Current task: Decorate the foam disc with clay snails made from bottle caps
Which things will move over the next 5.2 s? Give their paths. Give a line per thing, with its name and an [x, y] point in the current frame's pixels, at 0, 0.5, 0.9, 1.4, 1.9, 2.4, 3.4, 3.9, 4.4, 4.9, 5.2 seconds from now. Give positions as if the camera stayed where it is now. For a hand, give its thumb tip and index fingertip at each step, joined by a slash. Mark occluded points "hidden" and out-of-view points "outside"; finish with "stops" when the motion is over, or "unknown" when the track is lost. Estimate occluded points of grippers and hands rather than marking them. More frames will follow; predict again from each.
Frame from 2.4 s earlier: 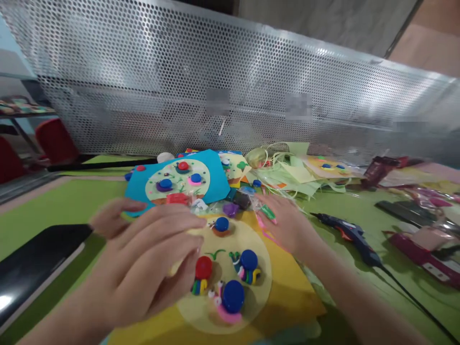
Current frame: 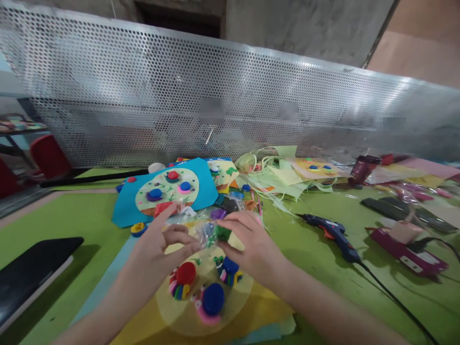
green clay in clear plastic bag: [221, 233] [243, 219] hidden hidden hidden [244, 221] stops
left hand: [200, 236]/[192, 212] [200, 237]/[185, 204] [207, 244]/[208, 243] [213, 272]/[228, 252] [227, 287]/[232, 253] [233, 300]/[234, 262] [229, 296]/[234, 260] [227, 289]/[235, 259] [227, 291]/[235, 247] [230, 298]/[241, 254] [229, 296]/[239, 250]
right hand: [221, 240]/[215, 223] [242, 220]/[239, 212] [216, 252]/[216, 221] [211, 267]/[212, 248] [218, 260]/[216, 247] [216, 261]/[212, 247] [212, 265]/[211, 251] [218, 256]/[216, 240] [213, 263]/[210, 241] [214, 270]/[204, 248] [212, 271]/[205, 252]

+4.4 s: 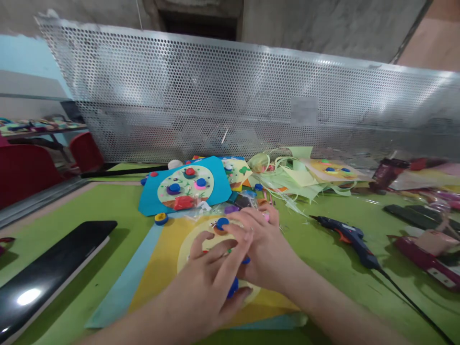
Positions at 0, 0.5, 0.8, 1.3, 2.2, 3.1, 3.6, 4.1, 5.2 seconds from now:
left hand: [244, 275]/[252, 236] [247, 282]/[257, 243] [245, 281]/[255, 240] [237, 273]/[247, 223] [233, 253]/[233, 221] [224, 256]/[232, 225] unknown
right hand: [229, 251]/[227, 231] [229, 257]/[221, 238] [227, 258]/[221, 241] [228, 258]/[229, 246] [226, 268]/[234, 259] [216, 274]/[233, 256] [224, 271]/[237, 254] [216, 279]/[240, 257] [225, 256]/[241, 250]

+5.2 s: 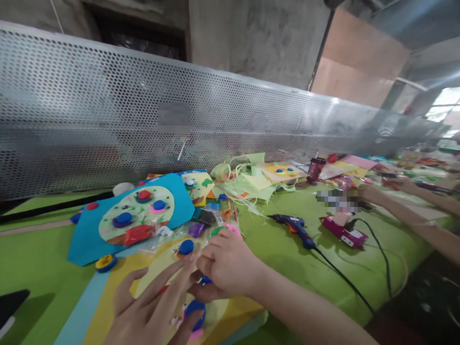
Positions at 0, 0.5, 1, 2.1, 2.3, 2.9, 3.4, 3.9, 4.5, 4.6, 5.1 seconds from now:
right hand: [188, 288]/[205, 274] [193, 284]/[210, 285] [191, 289]/[206, 288] [180, 306]/[204, 284] [182, 303]/[206, 285] [186, 290]/[201, 284] [183, 285]/[195, 279] [184, 288]/[203, 270] [187, 287]/[200, 271] [189, 289]/[200, 273] [187, 290]/[208, 270]

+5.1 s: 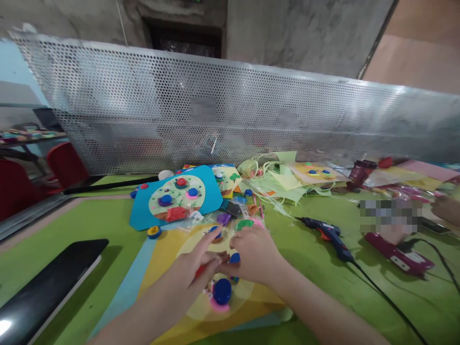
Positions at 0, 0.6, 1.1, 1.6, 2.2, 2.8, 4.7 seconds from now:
small piece of green clay: hidden hidden [214, 253] [216, 244] [215, 247] [216, 253] hidden
left hand: [218, 257]/[222, 228] [216, 242]/[212, 216] [211, 244]/[213, 241] [210, 238]/[206, 218] [207, 248]/[210, 227] [209, 254]/[213, 230] [198, 240]/[204, 224]
right hand: [217, 267]/[235, 255] [210, 262]/[208, 263] [215, 257]/[213, 263] [219, 248]/[217, 259] [226, 249]/[222, 247] [227, 250]/[222, 250] [208, 286]/[203, 238]

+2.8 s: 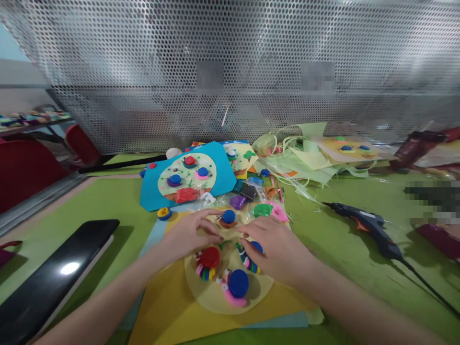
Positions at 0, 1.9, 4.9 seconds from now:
left hand: [221, 241]/[224, 214] [208, 225]/[215, 206] unknown
right hand: [241, 239]/[236, 237] [221, 277]/[214, 224] [278, 195]/[272, 172]

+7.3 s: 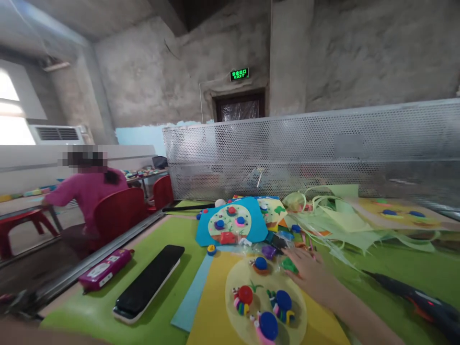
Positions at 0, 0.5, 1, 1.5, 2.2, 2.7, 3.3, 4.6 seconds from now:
blue bottle cap filled with yellow clay: [211, 249] [214, 248] [275, 265] [275, 273] [275, 284] [274, 286] [281, 260] [274, 271]
right hand: [289, 267]/[280, 251] [285, 268]/[276, 252] [281, 277]/[268, 261] [270, 290]/[275, 270] [276, 298]/[269, 282] [277, 296]/[266, 277] [277, 268]/[277, 255] [272, 280]/[270, 264]

